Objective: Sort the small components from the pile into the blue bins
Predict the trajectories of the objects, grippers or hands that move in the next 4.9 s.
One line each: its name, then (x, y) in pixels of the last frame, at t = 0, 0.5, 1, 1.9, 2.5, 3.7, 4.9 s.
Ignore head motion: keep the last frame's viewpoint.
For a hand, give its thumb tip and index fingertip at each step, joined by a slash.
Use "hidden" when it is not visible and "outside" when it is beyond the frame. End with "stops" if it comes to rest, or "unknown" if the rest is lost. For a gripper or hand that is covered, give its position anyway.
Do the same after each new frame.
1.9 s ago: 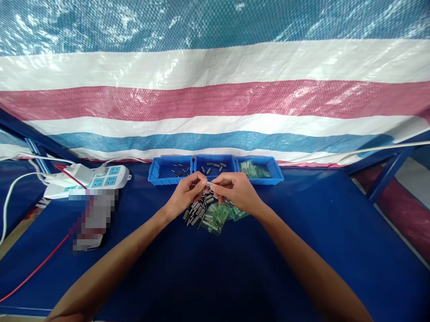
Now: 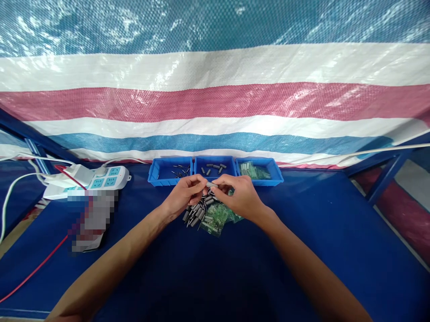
left hand: (208, 181)/(206, 188) (209, 180)/(207, 189) (209, 182)/(207, 189) (205, 178)/(207, 184) (197, 186)/(199, 188) (209, 183)/(209, 181) (208, 181)/(206, 182)
right hand: (213, 188)/(212, 189) (216, 187)/(216, 191) (215, 187)/(215, 191) (215, 186)/(215, 187) (212, 190)/(211, 192) (213, 180)/(221, 195) (213, 184)/(212, 186)

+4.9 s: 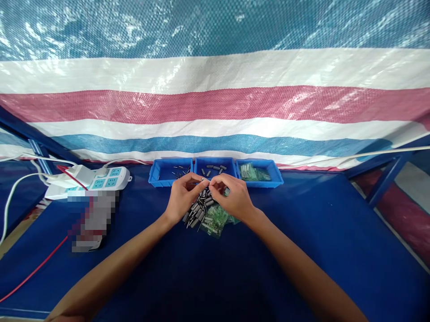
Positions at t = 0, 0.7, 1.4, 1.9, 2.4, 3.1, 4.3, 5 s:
small silver-black cylindrical component: (208, 182) (207, 181) (209, 183) (208, 182) (208, 183) (209, 184) (202, 176) (207, 184)
left hand: (208, 183)/(206, 183) (208, 182)/(206, 183) (210, 184)/(208, 185) (208, 181)/(206, 182) (208, 183)/(204, 184) (210, 186)/(207, 188) (200, 173)/(200, 171) (205, 178)/(206, 179)
right hand: (212, 185)/(212, 188) (213, 185)/(211, 188) (215, 186)/(213, 191) (223, 178)/(222, 182) (213, 186)/(210, 187) (216, 186)/(216, 195) (227, 173)/(224, 170) (211, 187)/(212, 192)

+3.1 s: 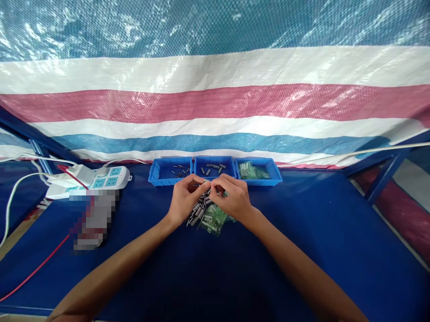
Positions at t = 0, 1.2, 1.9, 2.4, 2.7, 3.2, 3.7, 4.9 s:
small silver-black cylindrical component: (208, 182) (201, 174) (206, 182) (207, 184) (202, 176) (198, 174) (204, 187) hidden
left hand: (209, 184)/(206, 186) (199, 171)/(199, 169) (204, 177)/(205, 177) (207, 184)/(206, 182) (200, 175)/(199, 173) (194, 173)/(201, 168) (202, 177)/(204, 175) (201, 179)/(202, 180)
right hand: (215, 184)/(215, 193) (226, 171)/(223, 168) (210, 185)/(211, 190) (212, 184)/(217, 196) (216, 178)/(223, 191) (214, 182)/(211, 181) (207, 191)/(211, 194) (221, 169)/(223, 178)

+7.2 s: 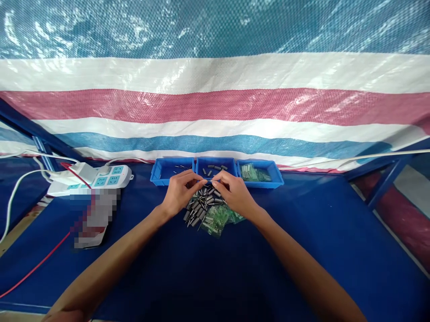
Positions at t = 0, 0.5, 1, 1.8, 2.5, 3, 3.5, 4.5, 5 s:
small black capacitor with leads: (210, 182) (210, 182) (208, 185) (209, 187) (211, 184) (211, 185) (210, 186) (211, 184) (205, 190)
left hand: (206, 181)/(204, 184) (207, 183)/(207, 181) (209, 182)/(209, 178) (206, 180)/(201, 180) (210, 184)/(202, 196) (209, 183)/(203, 192) (203, 178)/(207, 178) (207, 181)/(203, 188) (206, 182)/(205, 188)
right hand: (214, 181)/(214, 186) (213, 180)/(220, 195) (210, 186)/(218, 200) (209, 194)/(210, 199) (215, 182)/(218, 194) (213, 183)/(216, 197) (211, 185)/(219, 200) (214, 182)/(216, 192) (204, 199)/(211, 206)

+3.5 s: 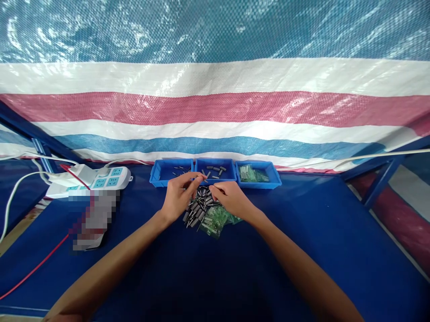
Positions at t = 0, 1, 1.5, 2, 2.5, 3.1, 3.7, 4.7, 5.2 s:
left hand: (202, 178)/(206, 178) (206, 182)/(202, 188) (205, 182)/(204, 189) (205, 180)/(202, 193) (205, 181)/(202, 191) (207, 183)/(202, 194) (203, 178)/(201, 187) (207, 183)/(208, 180) (208, 184)/(205, 184)
right hand: (210, 186)/(218, 201) (213, 182)/(215, 192) (203, 199)/(210, 206) (205, 194)/(211, 205) (204, 197)/(210, 199) (204, 200)/(207, 191) (204, 197)/(208, 189) (210, 188)/(213, 182) (208, 191)/(210, 184)

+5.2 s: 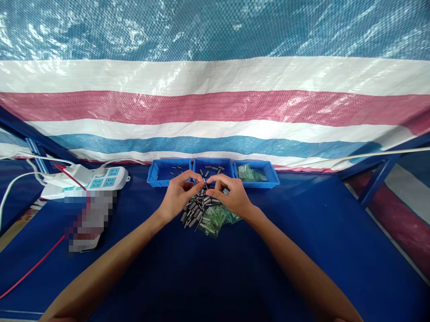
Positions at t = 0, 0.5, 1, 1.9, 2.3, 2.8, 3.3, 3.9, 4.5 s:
small black capacitor with leads: (205, 183) (205, 182) (206, 184) (201, 187) (177, 170) hidden hidden hidden hidden
small dark cylindrical component: hidden hidden hidden hidden hidden hidden (213, 195) (211, 192) (207, 182)
left hand: (205, 184)/(203, 184) (205, 182)/(203, 182) (205, 183)/(204, 183) (201, 182)/(197, 186) (175, 164)/(176, 171) (177, 165)/(182, 166) (175, 165)/(179, 163) (176, 163)/(180, 160) (202, 185)/(203, 180)
right hand: (205, 191)/(207, 185) (209, 184)/(205, 180) (208, 185)/(208, 186) (206, 191)/(206, 199) (207, 187)/(209, 199) (212, 193)/(220, 202) (216, 201)/(218, 203) (211, 193)/(214, 196) (212, 182)/(211, 185)

